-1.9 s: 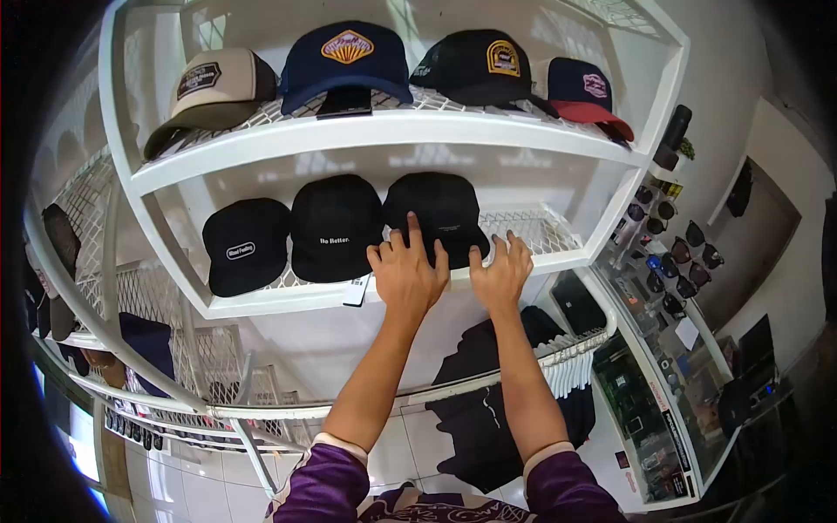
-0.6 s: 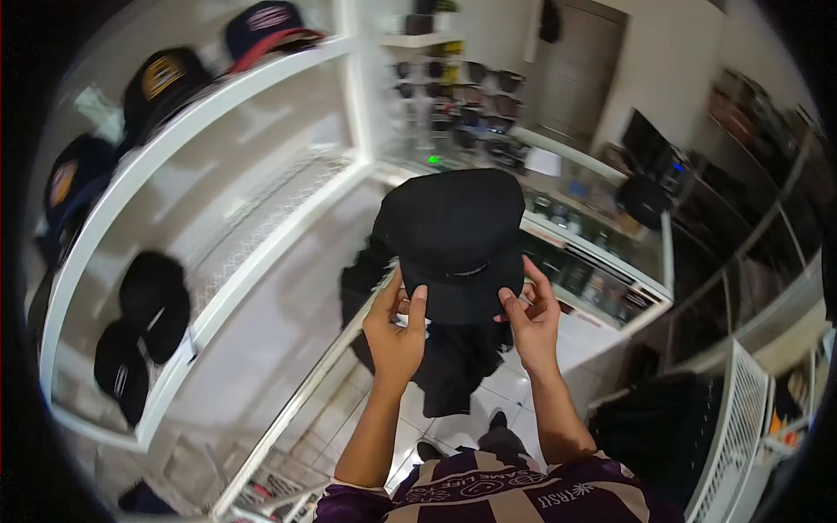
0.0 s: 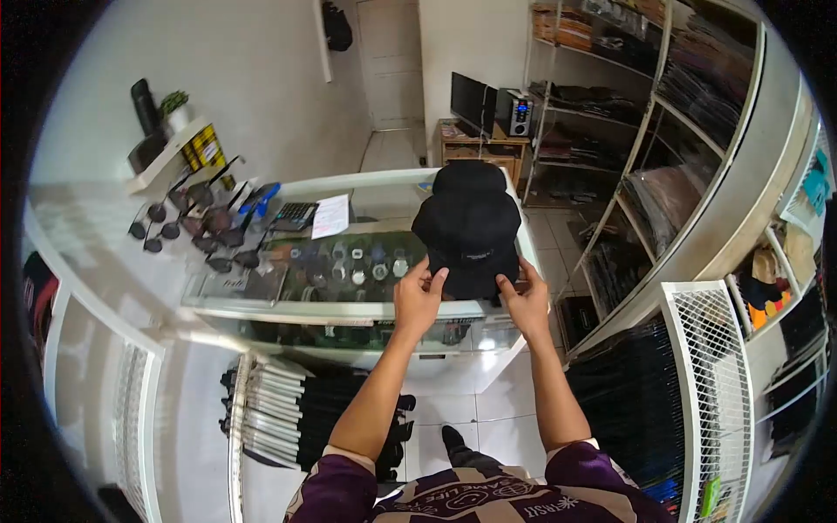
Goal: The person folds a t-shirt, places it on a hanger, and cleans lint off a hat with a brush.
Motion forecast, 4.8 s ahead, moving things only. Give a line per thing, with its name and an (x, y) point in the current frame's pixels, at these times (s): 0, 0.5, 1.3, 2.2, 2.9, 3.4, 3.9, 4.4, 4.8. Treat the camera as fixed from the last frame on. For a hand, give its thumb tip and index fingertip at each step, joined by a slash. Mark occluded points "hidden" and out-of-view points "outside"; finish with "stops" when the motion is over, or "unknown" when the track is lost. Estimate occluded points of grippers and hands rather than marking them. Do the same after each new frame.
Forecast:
black cap with faint dark lettering: (468, 241) (478, 205) (474, 207) (474, 207) (474, 207) (474, 207) (474, 207) hidden hidden
black cap with white lettering: hidden hidden hidden hidden hidden (154, 476) (408, 287) (478, 218) (482, 215)
left hand: (444, 272)/(428, 260) (466, 237)/(444, 221) (353, 364)/(353, 355) unknown
right hand: (497, 278)/(518, 257) (492, 238)/(512, 221) (374, 356)/(369, 334) unknown

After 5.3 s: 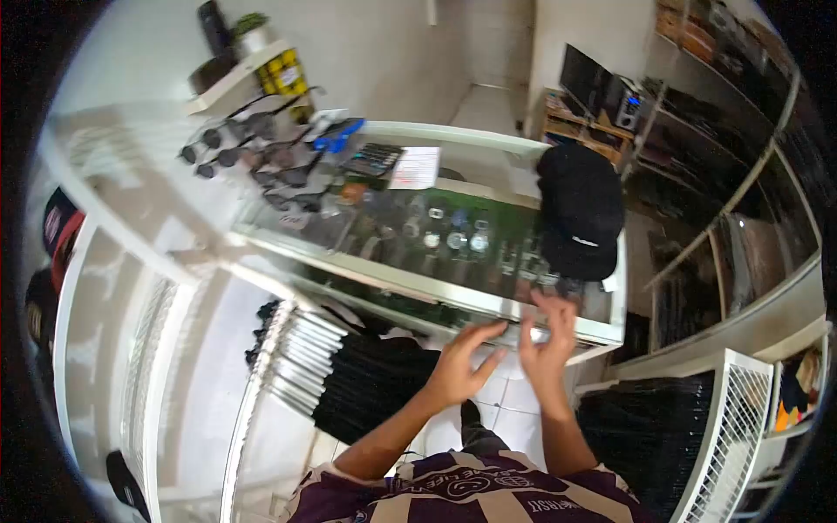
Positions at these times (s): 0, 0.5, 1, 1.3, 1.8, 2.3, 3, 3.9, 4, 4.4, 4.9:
black cap with white oval logo: (127, 484) (127, 484) (125, 484) (126, 487) (129, 490) (130, 495) (135, 499) (420, 408) (457, 391) (579, 279) (587, 246)
left hand: (501, 353)/(497, 326) (219, 490)/(212, 479) (128, 499)/(123, 496) (129, 499)/(122, 496) (137, 512)/(131, 505) (133, 513)/(131, 505) outside/(149, 522) (387, 449)/(369, 406) (419, 427)/(403, 384) (542, 316)/(527, 268) (569, 282)/(550, 245)
right hand: (529, 313)/(535, 294) (223, 480)/(213, 474) (133, 479)/(125, 464) (132, 484)/(125, 468) (133, 482)/(126, 467) (156, 511)/(143, 502) (163, 518)/(144, 502) (458, 447)/(487, 421) (489, 433)/(519, 407) (605, 327)/(627, 312) (597, 283)/(627, 273)

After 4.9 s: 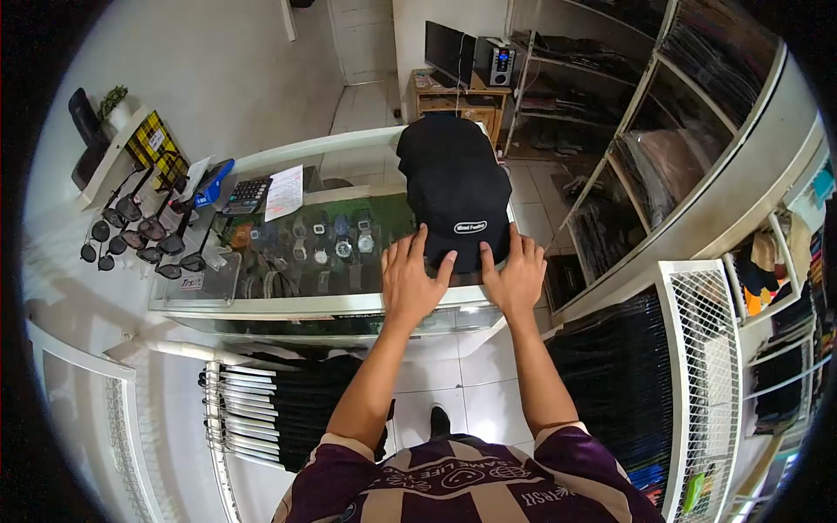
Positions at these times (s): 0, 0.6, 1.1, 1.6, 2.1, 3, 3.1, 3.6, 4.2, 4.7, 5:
black cap with white oval logo: (460, 213) (462, 217) (438, 348) (486, 515) outside outside outside outside outside (422, 511) (420, 507)
small green brush: (692, 493) (692, 493) (692, 493) (692, 493) (692, 493) (690, 485) (685, 494) outside (430, 508) (435, 488) (409, 494)
left hand: (453, 255)/(422, 226) (440, 266)/(425, 236) (443, 406)/(439, 400) (468, 497)/(478, 484) (589, 521)/(595, 508) (616, 511)/(620, 502) (610, 512)/(614, 502) (458, 519)/(496, 490) (368, 500)/(408, 474) (381, 484)/(397, 495) (377, 478)/(394, 490)
right hand: (485, 246)/(515, 225) (486, 257)/(520, 228) (493, 373)/(501, 348) (518, 509)/(525, 497) (629, 514)/(622, 507) (685, 488)/(703, 474) (678, 497)/(697, 481) outside/(507, 518) (429, 516)/(417, 501) (431, 497)/(428, 476) (411, 502)/(400, 484)

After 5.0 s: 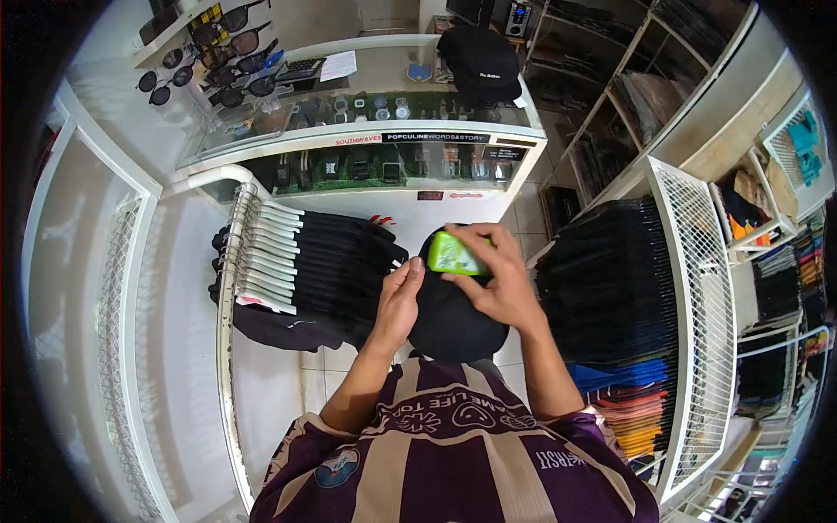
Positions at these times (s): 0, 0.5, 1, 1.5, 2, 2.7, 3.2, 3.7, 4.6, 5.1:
black cap with white oval logo: (458, 301) (439, 288) (433, 286) (418, 286) (404, 285) (417, 297) (408, 292) (408, 299) (402, 298) (414, 299)
small green brush: (456, 254) (444, 243) (451, 227) (458, 236) (458, 238) (421, 257) (432, 253) (446, 238) (451, 241) (439, 251)
left hand: (418, 256)/(431, 280) (393, 254)/(404, 278) (388, 259)/(397, 284) (373, 259)/(385, 284) (360, 262)/(375, 282) (373, 267)/(384, 290) (359, 268)/(374, 290) (362, 269)/(387, 283) (350, 271)/(374, 290) (358, 276)/(380, 290)
right hand: (453, 279)/(453, 228) (442, 268)/(439, 219) (441, 252)/(447, 202) (446, 259)/(450, 211) (448, 261)/(452, 215) (417, 283)/(412, 235) (422, 282)/(420, 233) (431, 263)/(436, 214) (436, 264)/(447, 217) (422, 276)/(435, 221)

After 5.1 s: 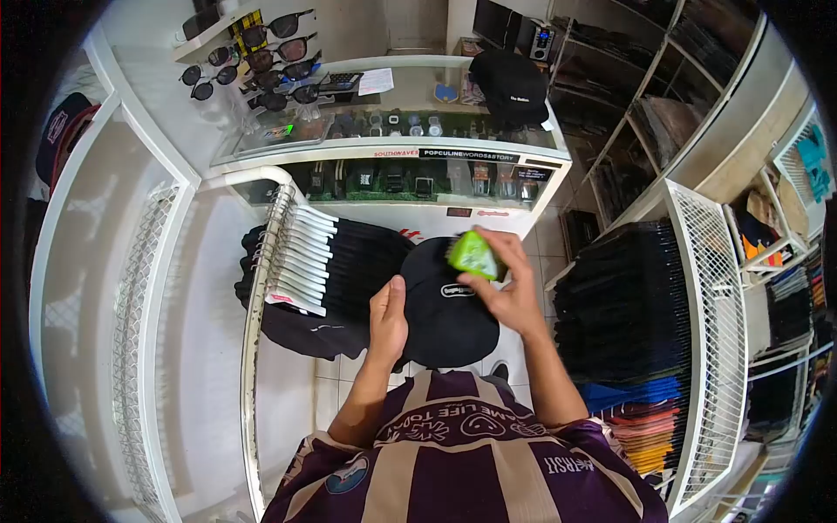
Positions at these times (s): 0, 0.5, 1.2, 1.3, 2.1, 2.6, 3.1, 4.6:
black cap with white oval logo: (447, 303) (454, 308) (443, 296) (454, 307) (441, 300) (451, 298) (467, 320) (455, 313)
small green brush: (476, 256) (454, 267) (482, 257) (454, 260) (470, 260) (484, 253) (454, 281) (472, 268)
left hand: (396, 278)/(415, 294) (400, 279)/(423, 288) (387, 270)/(418, 277) (403, 276)/(426, 284) (382, 273)/(410, 281) (390, 282)/(417, 281) (447, 307)/(451, 300) (433, 303)/(434, 294)
right hand: (459, 280)/(474, 229) (445, 293)/(452, 241) (467, 279)/(477, 233) (445, 284)/(451, 235) (457, 280)/(468, 233) (476, 278)/(481, 232) (455, 302)/(437, 259) (466, 297)/(460, 245)

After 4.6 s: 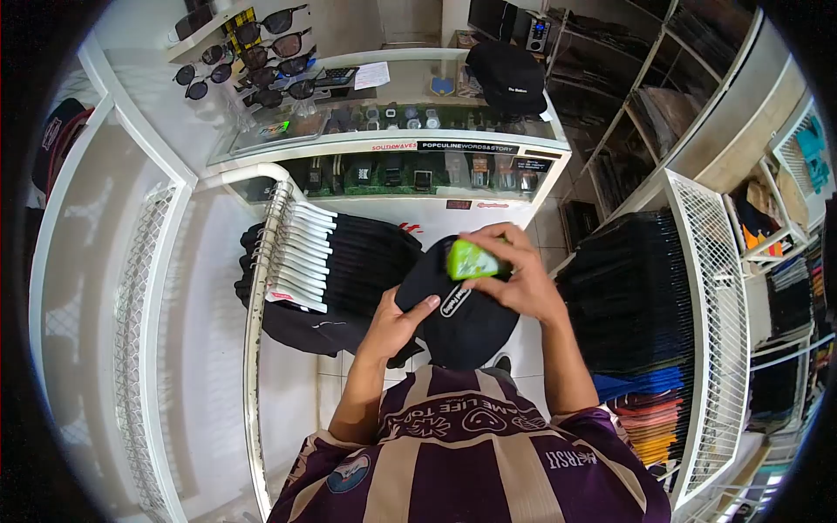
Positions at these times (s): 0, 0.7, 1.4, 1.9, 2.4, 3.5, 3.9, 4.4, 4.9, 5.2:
black cap with white oval logo: (458, 306) (453, 301) (455, 303) (456, 303) (455, 305) (576, 359) (615, 419) (609, 466) (609, 453) (603, 431)
small green brush: (475, 260) (482, 242) (480, 244) (488, 259) (481, 261) (624, 342) (652, 439) (655, 458) (659, 425) (642, 402)
left hand: (436, 296)/(436, 287) (431, 299)/(431, 285) (434, 301)/(435, 291) (433, 302)/(434, 290) (429, 302)/(428, 291) (568, 341)/(574, 334) (617, 390)/(624, 387) (630, 424)/(628, 426) (625, 394)/(633, 416) (608, 365)/(625, 393)
right hand: (469, 290)/(462, 237) (470, 271)/(471, 224) (468, 269)/(470, 220) (478, 287)/(477, 237) (471, 296)/(467, 240) (607, 348)/(628, 330) (642, 439)/(661, 429) (639, 460)/(668, 447) (642, 430)/(671, 412) (625, 410)/(653, 385)

